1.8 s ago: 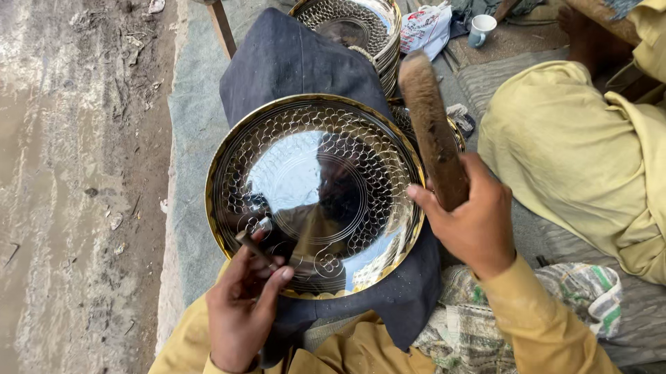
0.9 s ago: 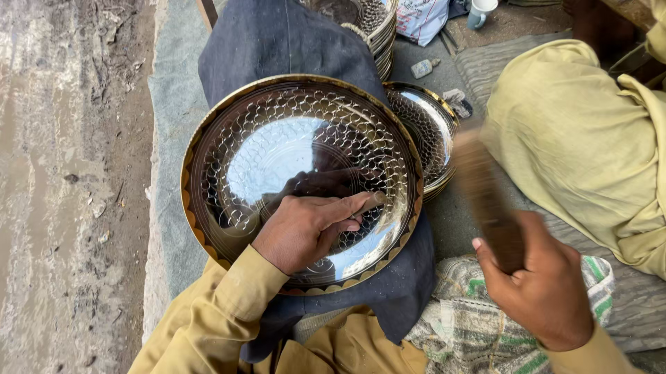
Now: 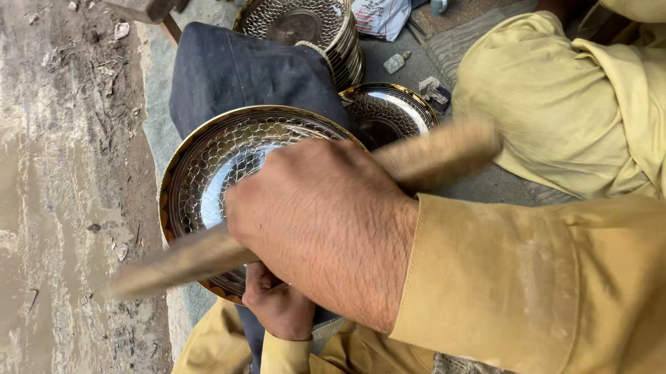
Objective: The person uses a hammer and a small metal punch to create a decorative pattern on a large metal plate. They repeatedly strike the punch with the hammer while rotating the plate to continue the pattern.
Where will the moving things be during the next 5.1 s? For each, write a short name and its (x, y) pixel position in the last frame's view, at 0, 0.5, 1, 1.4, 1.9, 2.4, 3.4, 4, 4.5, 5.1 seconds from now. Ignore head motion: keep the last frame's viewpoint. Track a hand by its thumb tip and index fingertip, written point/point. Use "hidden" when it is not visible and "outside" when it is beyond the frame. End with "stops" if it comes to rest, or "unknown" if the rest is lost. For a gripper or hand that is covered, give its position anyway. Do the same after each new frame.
large patterned metal plate with gold rim: (273, 203) (285, 215) (283, 212) (284, 209) (278, 219) (282, 215) (285, 208) (287, 210) (282, 202) (277, 204)
wooden stick hammer: (307, 208) (411, 207) (423, 229) (443, 270) (454, 239) (404, 222) (450, 250) (472, 240) (385, 215) (354, 203)
small metal punch: (322, 228) (310, 232) (327, 235) (360, 236) (336, 233) (316, 232) (351, 240) (346, 236) (313, 243) (272, 251)
left hand: (306, 254)/(282, 243) (321, 248)/(306, 209) (328, 250)/(324, 219) (345, 260)/(362, 230) (331, 258)/(337, 219) (318, 251)/(314, 222) (334, 259)/(343, 231) (325, 255)/(339, 228) (309, 249)/(300, 235) (303, 254)/(286, 248)
right hand: (281, 246)/(282, 229) (440, 233)/(437, 199) (479, 251)/(462, 212) (449, 293)/(468, 268) (459, 278)/(474, 243) (442, 243)/(431, 208) (463, 291)/(465, 260) (458, 278)/(465, 247) (427, 227)/(405, 197) (389, 208)/(376, 190)

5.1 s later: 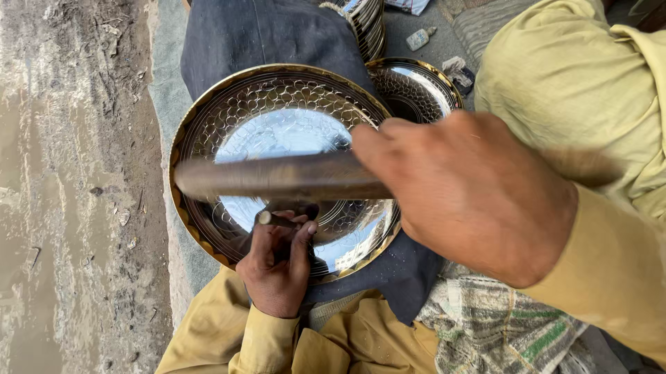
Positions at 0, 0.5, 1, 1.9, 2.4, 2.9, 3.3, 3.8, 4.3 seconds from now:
large patterned metal plate with gold rim: (285, 173) (296, 169) (291, 166) (294, 181) (291, 184) (306, 178) (308, 171) stops
wooden stick hammer: (369, 175) (452, 252) (466, 234) (338, 191) (383, 180) (402, 193) (424, 229) (438, 260) (445, 218)
small metal punch: (277, 221) (351, 216) (336, 205) (288, 218) (262, 225) (296, 218) (316, 221) (350, 217) (332, 214)
left hand: (309, 226)/(292, 219) (340, 233)/(349, 207) (329, 231)/(341, 198) (299, 235)/(282, 225) (291, 235)/(279, 222) (310, 232)/(294, 198) (323, 232)/(329, 216) (318, 243)/(356, 215) (316, 231)/(330, 204)
right hand: (407, 182)/(395, 162) (462, 281)/(475, 260) (465, 276)/(483, 244) (329, 197)/(320, 179) (395, 211)/(408, 173) (452, 223)/(447, 184) (467, 255)/(459, 218) (442, 296)/(453, 269) (458, 259)/(460, 234)

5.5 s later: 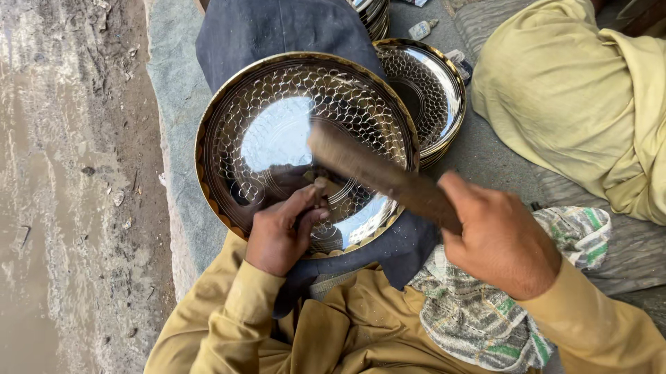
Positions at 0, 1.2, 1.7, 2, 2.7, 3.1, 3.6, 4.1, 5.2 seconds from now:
large patterned metal plate with gold rim: (307, 155) (307, 151) (308, 150) (306, 150) (309, 155) (310, 168) (311, 159) (306, 164) (296, 159)
wooden stick hammer: (411, 190) (397, 175) (379, 173) (321, 170) (406, 190) (433, 235) (424, 238) (387, 186) (323, 158)
small metal punch: (318, 191) (307, 190) (281, 205) (266, 214) (312, 193) (346, 217) (320, 194) hidden (266, 218)
left hand: (319, 210)/(318, 185) (315, 208)/(311, 182) (303, 210)/(282, 204) (303, 212)/(276, 210) (324, 217)/(318, 187) (331, 234)/(345, 207) (310, 224)/(328, 192) (303, 225)/(288, 205) (301, 218)/(283, 215)
right hand: (451, 232)/(442, 197) (428, 211)/(428, 186) (366, 170)/(348, 154) (340, 173)/(333, 150) (439, 213)/(432, 184) (427, 274)/(434, 246) (414, 269)/(431, 250) (402, 190)/(381, 168) (323, 176)/(332, 165)

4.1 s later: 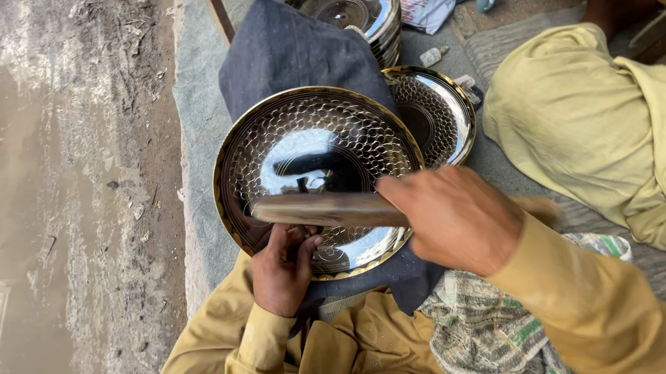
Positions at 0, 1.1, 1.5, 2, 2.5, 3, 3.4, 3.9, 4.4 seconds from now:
wooden stick hammer: (395, 209) (335, 180) (388, 192) (426, 259) (447, 240) (395, 184) (423, 210) (432, 278) (427, 281)
small metal punch: hidden (277, 233) (302, 217) (353, 231) (306, 218) (298, 230) (327, 218) (370, 246) (372, 242)
left hand: (312, 242)/(299, 221) (311, 234)/(293, 231) (322, 237)/(308, 212) (341, 249)/(354, 222) (327, 239)/(311, 213) (322, 234)/(300, 225) (333, 236)/(328, 208) (350, 255)/(376, 235) (349, 253)/(376, 233)
right hand: (410, 214)/(390, 191) (333, 197)/(343, 186) (423, 203)/(394, 174) (435, 284)/(446, 257) (433, 273)/(449, 260) (393, 189)/(379, 174) (449, 218)/(426, 194) (424, 304)/(437, 288) (431, 299)/(447, 284)

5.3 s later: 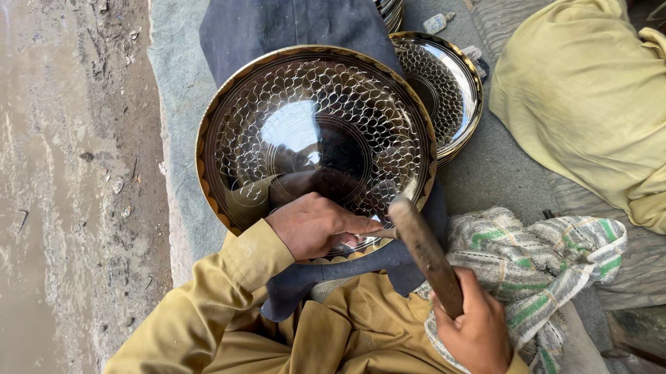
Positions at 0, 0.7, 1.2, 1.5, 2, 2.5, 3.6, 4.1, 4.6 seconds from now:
wooden stick hammer: (435, 270) (412, 182) (392, 166) (434, 200) (453, 237) (464, 261) (465, 162) (454, 201) (451, 254)
small metal punch: (379, 234) (294, 215) (296, 211) (323, 208) (364, 216) (384, 232) hidden (345, 191) (376, 220)
left hand: (350, 241)/(383, 226) (322, 224)/(302, 218) (324, 222)/(306, 220) (332, 226)/(328, 198) (349, 239)/(376, 210) (336, 234)/(385, 223) (329, 213)/(313, 202) (346, 215)/(349, 182) (351, 233)/(374, 213)
right hand: (434, 291)/(454, 272) (440, 208)/(425, 161) (398, 177)/(376, 151) (455, 210)/(436, 184) (450, 273)/(465, 249) (448, 289)/(458, 268) (440, 168)/(412, 146) (461, 242)/(474, 219) (455, 279)/(465, 263)

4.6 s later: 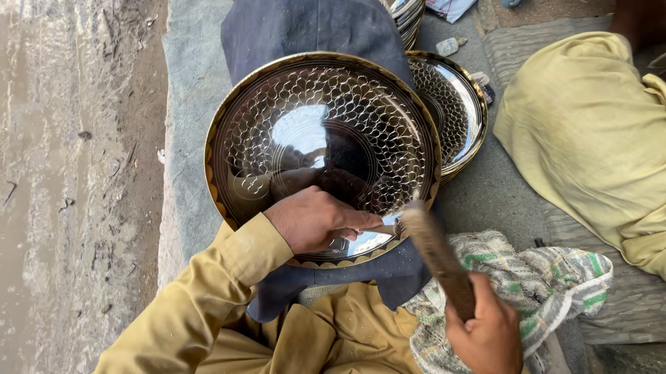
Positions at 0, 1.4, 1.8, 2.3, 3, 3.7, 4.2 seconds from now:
large patterned metal plate with gold rim: (323, 160) (316, 158) (322, 160) (327, 156) (324, 157) (325, 141) (328, 139)
wooden stick hammer: (447, 272) (470, 174) (446, 200) (499, 271) (404, 185) (366, 158) (358, 156)
small metal punch: (381, 229) hidden (353, 200) (379, 219) hidden hidden hidden
left hand: (354, 239)/(380, 222) (329, 217)/(309, 210) (346, 222)/(355, 187) (337, 221)/(378, 209) (323, 214)/(312, 199) (317, 221)/(293, 219) (320, 222)/(288, 209)
right hand: (448, 298)/(460, 283) (416, 178)/(403, 148) (461, 235)/(474, 196) (462, 282)/(482, 256) (429, 193)/(410, 165) (308, 236)/(324, 211) (312, 203)/(334, 187)

